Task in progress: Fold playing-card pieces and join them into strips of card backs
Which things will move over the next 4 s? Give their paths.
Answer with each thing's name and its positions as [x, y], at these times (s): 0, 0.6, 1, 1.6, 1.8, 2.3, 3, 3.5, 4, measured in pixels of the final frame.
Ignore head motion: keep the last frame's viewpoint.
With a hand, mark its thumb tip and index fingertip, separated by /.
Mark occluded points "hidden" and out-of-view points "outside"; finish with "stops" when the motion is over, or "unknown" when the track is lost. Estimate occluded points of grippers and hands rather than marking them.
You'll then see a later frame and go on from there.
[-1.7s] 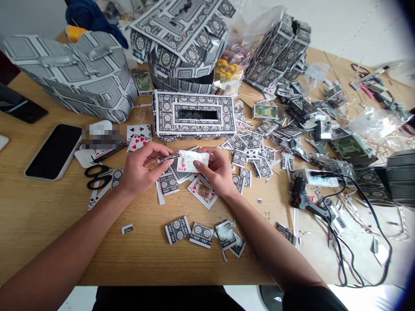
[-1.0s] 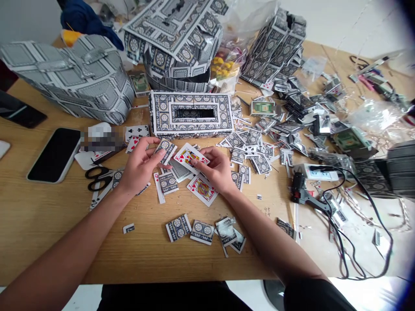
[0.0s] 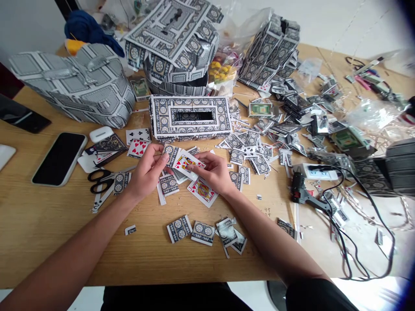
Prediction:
folded card-back piece: [171, 155] [170, 158] [173, 161] [173, 161] [173, 160] [173, 166] stops
left hand: [171, 155]/[167, 154] [173, 158]/[168, 162] [177, 163]/[170, 166] [174, 161]/[170, 165] [169, 158]/[171, 160] [169, 169]/[170, 167] [172, 174]/[169, 172] [173, 169]/[171, 168] [173, 170]/[170, 171]

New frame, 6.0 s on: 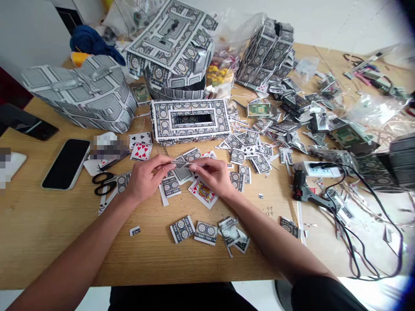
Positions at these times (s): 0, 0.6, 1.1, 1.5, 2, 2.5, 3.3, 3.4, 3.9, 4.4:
red hearts face card: [187, 162] [187, 165] [186, 168] [186, 167] [171, 153] [172, 154] [171, 153] [171, 153] [173, 153] [176, 160]
folded card-back piece: [176, 162] [174, 165] [174, 168] [174, 167] [161, 158] [161, 159] [160, 158] [161, 158] [162, 157] [166, 163]
folded card-back piece: [171, 187] [171, 187] [171, 187] [171, 187] [171, 187] [170, 188] [193, 155] [192, 153] [196, 153] [194, 156]
left hand: [173, 165]/[174, 163] [176, 175]/[175, 166] [180, 176]/[179, 162] [179, 176]/[179, 161] [170, 166]/[166, 145] [171, 166]/[168, 147] [167, 166]/[166, 146] [168, 166]/[166, 146] [173, 167]/[168, 146] [176, 174]/[175, 153]
right hand: [190, 169]/[188, 165] [186, 177]/[188, 159] [186, 179]/[186, 161] [186, 179]/[186, 161] [192, 168]/[187, 166] [172, 198]/[166, 192] [200, 155]/[201, 154] [198, 160]/[200, 156] [196, 162]/[203, 144] [198, 159]/[198, 145]

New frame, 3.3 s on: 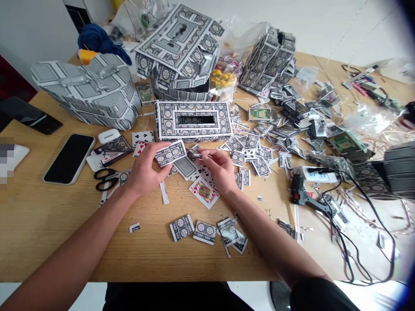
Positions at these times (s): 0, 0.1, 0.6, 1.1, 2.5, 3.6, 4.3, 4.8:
red hearts face card: [174, 152] [174, 152] [176, 152] [178, 159] [179, 162] stops
folded card-back piece: [196, 155] [195, 153] [198, 153] [197, 156] [191, 162] [189, 165] stops
left hand: [170, 164]/[170, 145] [170, 164]/[169, 145] [176, 166]/[171, 145] [178, 173]/[178, 152] [177, 166]/[176, 154] [177, 165]/[174, 158] stops
right hand: [203, 155]/[203, 154] [200, 160]/[202, 156] [199, 162]/[205, 145] [200, 159]/[201, 146] [193, 165]/[194, 153] [194, 167]/[194, 166] stops

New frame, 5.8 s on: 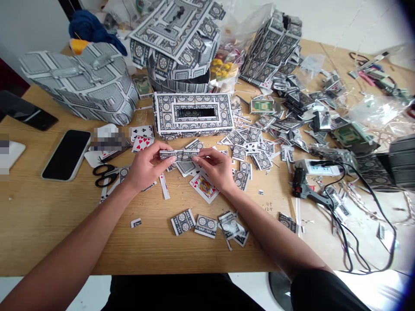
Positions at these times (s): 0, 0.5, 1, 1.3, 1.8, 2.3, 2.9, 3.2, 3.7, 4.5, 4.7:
folded card-back piece: [168, 155] [169, 161] [173, 157] [167, 156] [166, 158] [165, 157] [166, 158] [167, 158] [168, 157] [171, 160] [177, 153]
left hand: [175, 159]/[172, 153] [171, 161]/[176, 162] [167, 155]/[172, 143] [179, 160]/[176, 156] [177, 161]/[175, 158] [178, 160]/[176, 157] [179, 162]/[175, 164] [180, 163]/[176, 165] [181, 161]/[175, 162] [182, 161]/[178, 158] [170, 149]/[168, 152]
right hand: [194, 160]/[197, 158] [200, 153]/[196, 156] [197, 154]/[199, 154] [195, 155]/[197, 156] [196, 156]/[196, 157] [199, 155]/[196, 158] [195, 159]/[197, 159] [194, 160]/[195, 160] [195, 158]/[194, 158] [190, 163]/[194, 162] [195, 158]/[201, 158]

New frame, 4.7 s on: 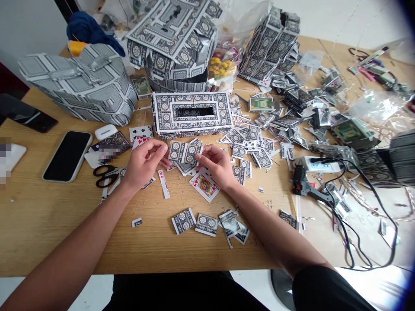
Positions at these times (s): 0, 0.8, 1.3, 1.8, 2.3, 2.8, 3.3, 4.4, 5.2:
folded card-back piece: [176, 152] [177, 155] [198, 138] [213, 143] [203, 147] hidden hidden hidden hidden
folded card-back piece: [192, 155] [193, 155] [205, 152] [212, 156] [205, 154] [201, 158] [200, 159] [194, 165] [194, 165]
flat face-down playing card: [185, 168] [185, 168] [182, 156] [183, 158] [174, 151] [173, 158] [171, 156] [169, 168] [170, 165]
left hand: [170, 148]/[167, 152] [171, 152]/[170, 153] [195, 194]/[205, 178] [195, 182]/[197, 184] [166, 146]/[171, 144] [170, 149]/[172, 150] [167, 148]/[168, 146] [177, 162]/[176, 159] [178, 159]/[175, 153]
right hand: [194, 157]/[200, 156] [194, 159]/[200, 156] [200, 155]/[203, 146] [206, 156]/[207, 149] [207, 155]/[196, 145] [192, 170]/[194, 147] [191, 172]/[192, 149] [191, 176]/[181, 156] [187, 177]/[181, 153]

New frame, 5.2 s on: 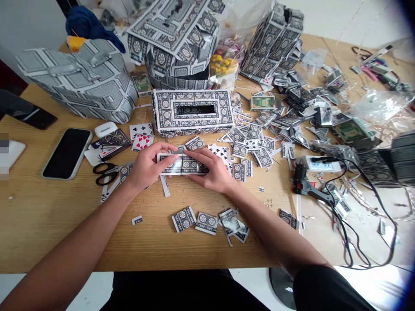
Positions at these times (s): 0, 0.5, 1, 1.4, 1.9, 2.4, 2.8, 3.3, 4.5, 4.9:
left hand: [179, 157]/[176, 151] [183, 163]/[176, 156] [179, 161]/[174, 162] [180, 161]/[175, 161] [179, 161]/[176, 163] [178, 152]/[177, 162] [184, 161]/[177, 167] [181, 153]/[178, 165] [178, 153]/[168, 160] [180, 155]/[169, 161]
right hand: [188, 176]/[181, 151] [185, 173]/[182, 148] [195, 167]/[189, 147] [195, 164]/[192, 150] [193, 164]/[190, 152] [192, 162]/[188, 150] [190, 161]/[188, 150] [188, 163]/[190, 153] [187, 164]/[190, 152] [185, 170]/[188, 151]

